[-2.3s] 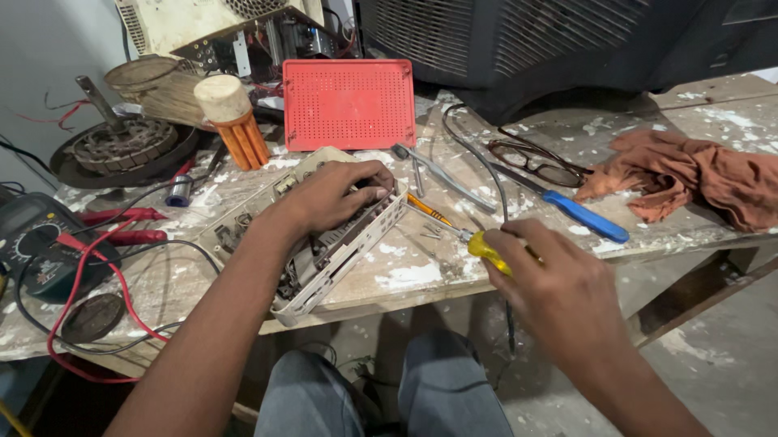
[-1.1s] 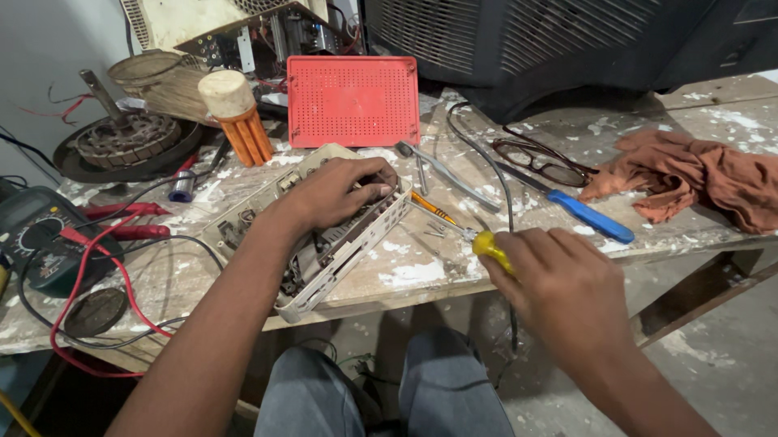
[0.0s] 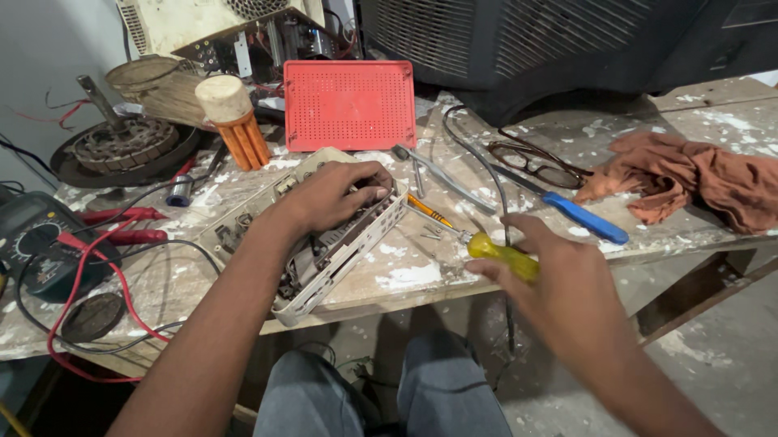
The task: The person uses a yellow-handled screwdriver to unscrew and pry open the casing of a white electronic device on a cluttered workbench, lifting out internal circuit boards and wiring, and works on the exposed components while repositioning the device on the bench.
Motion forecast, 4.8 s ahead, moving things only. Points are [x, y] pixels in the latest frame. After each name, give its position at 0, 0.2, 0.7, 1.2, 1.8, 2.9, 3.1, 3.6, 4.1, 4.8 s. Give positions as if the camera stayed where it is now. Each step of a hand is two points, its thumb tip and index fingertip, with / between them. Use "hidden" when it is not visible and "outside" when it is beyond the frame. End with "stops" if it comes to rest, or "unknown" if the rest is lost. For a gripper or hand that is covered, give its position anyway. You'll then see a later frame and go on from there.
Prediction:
right hand: [481, 267]/[508, 226] [485, 265]/[492, 242] [492, 273]/[489, 245] [482, 274]/[484, 236] [495, 265]/[512, 242] [499, 271]/[493, 238] [495, 260]/[515, 247] [496, 253]/[514, 244] [494, 254]/[515, 256] [485, 263]/[500, 234]

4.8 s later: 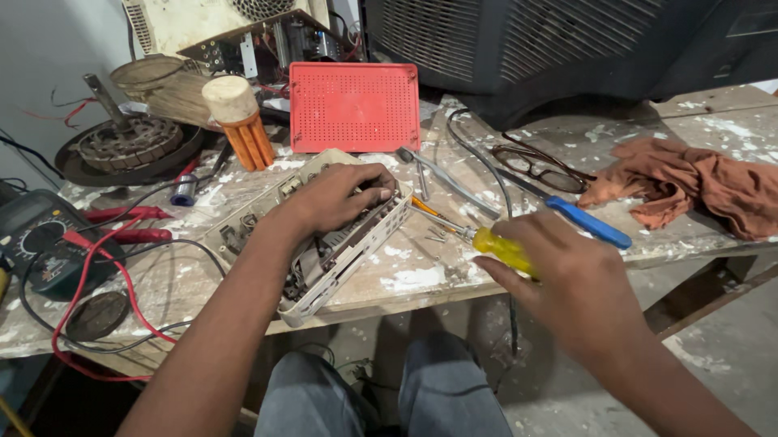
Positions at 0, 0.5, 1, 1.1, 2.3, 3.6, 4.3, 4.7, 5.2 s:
right hand: [488, 266]/[503, 237] [494, 263]/[504, 215] [482, 280]/[501, 247] [490, 265]/[502, 246] [512, 271]/[491, 245] [498, 260]/[501, 229] [495, 268]/[495, 231] [514, 271]/[492, 246] [512, 274]/[497, 246]

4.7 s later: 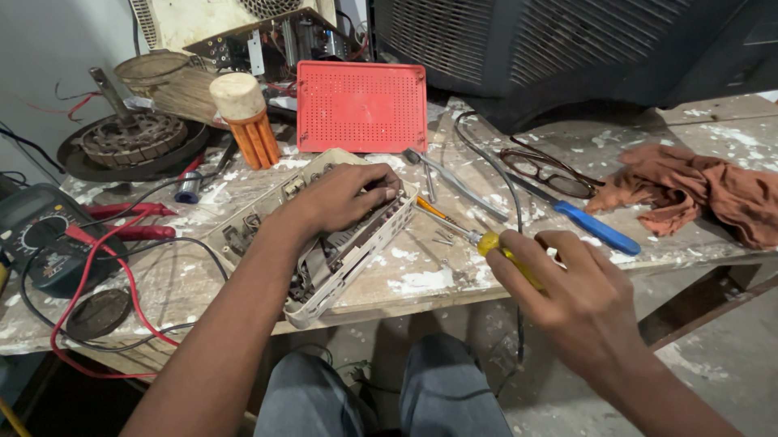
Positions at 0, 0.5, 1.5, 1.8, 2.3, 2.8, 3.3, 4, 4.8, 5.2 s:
right hand: [520, 275]/[499, 250] [518, 279]/[504, 250] [521, 274]/[502, 248] [498, 269]/[522, 259] [489, 277]/[509, 236] [484, 278]/[506, 246] [492, 279]/[516, 234] [498, 275]/[502, 242] [495, 271]/[510, 255] [489, 281]/[508, 242]

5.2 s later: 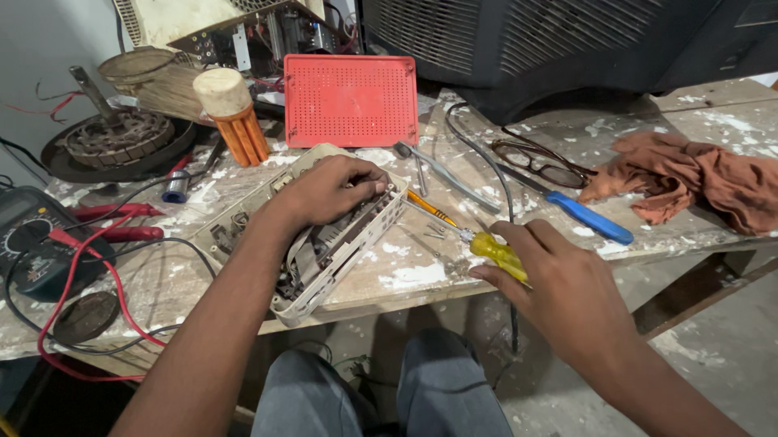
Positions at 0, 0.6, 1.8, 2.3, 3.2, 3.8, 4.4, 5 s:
right hand: [483, 274]/[502, 234] [489, 269]/[505, 239] [493, 258]/[508, 243] [494, 261]/[507, 245] [489, 259]/[506, 246] [492, 267]/[496, 245] [491, 266]/[504, 236] [496, 256]/[509, 226]

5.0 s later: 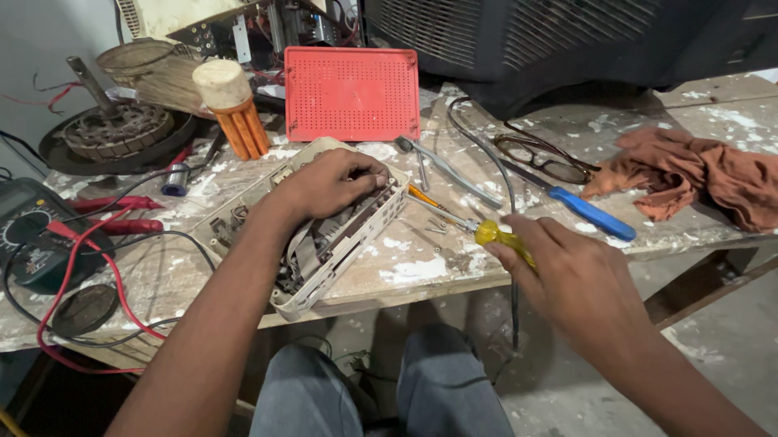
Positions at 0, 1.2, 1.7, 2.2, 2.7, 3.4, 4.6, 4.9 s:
yellow-handled screwdriver: [486, 232] [488, 238] [491, 240] [493, 235] [493, 203] [421, 177] [456, 205] [455, 206]
left hand: [378, 182]/[383, 177] [366, 165]/[366, 181] [367, 160]/[367, 177] [368, 148]/[369, 161] [370, 142]/[369, 159] [370, 139]/[371, 154] [376, 143]/[371, 163] [385, 145]/[374, 157]
right hand: [497, 252]/[510, 222] [497, 264]/[507, 235] [499, 265]/[514, 240] [500, 255]/[519, 232] [505, 217]/[491, 219] [413, 203]/[426, 194] [461, 232]/[471, 215] [460, 229]/[469, 217]

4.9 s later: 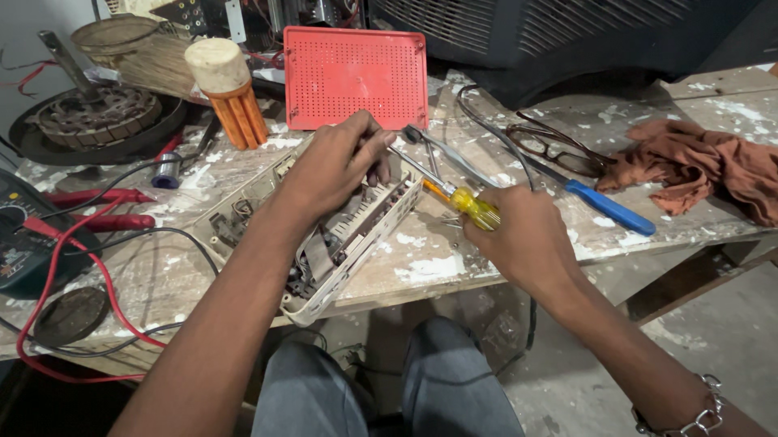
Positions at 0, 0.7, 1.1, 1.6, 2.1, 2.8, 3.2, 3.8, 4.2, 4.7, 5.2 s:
yellow-handled screwdriver: [462, 199] [475, 165] [482, 169] [473, 179] [447, 151] [446, 144] [447, 145] [446, 151] [456, 141] [460, 149] [455, 175]
left hand: [391, 135]/[379, 148] [434, 187]/[435, 174] [436, 234]/[455, 235] [423, 199]/[426, 188] [403, 192]/[419, 167] [392, 184]/[414, 177] [392, 184]/[407, 175] [402, 170]/[403, 174] [421, 162]/[425, 150] [434, 179]/[431, 157] [422, 191]/[425, 168]
right hand: [467, 223]/[476, 210] [468, 186]/[485, 181] [474, 189]/[492, 183] [467, 199]/[481, 189] [443, 176]/[445, 170] [439, 169]/[434, 174] [439, 171]/[434, 173] [437, 176]/[432, 178] [435, 170]/[434, 167] [441, 187]/[445, 186] [458, 209]/[462, 203]

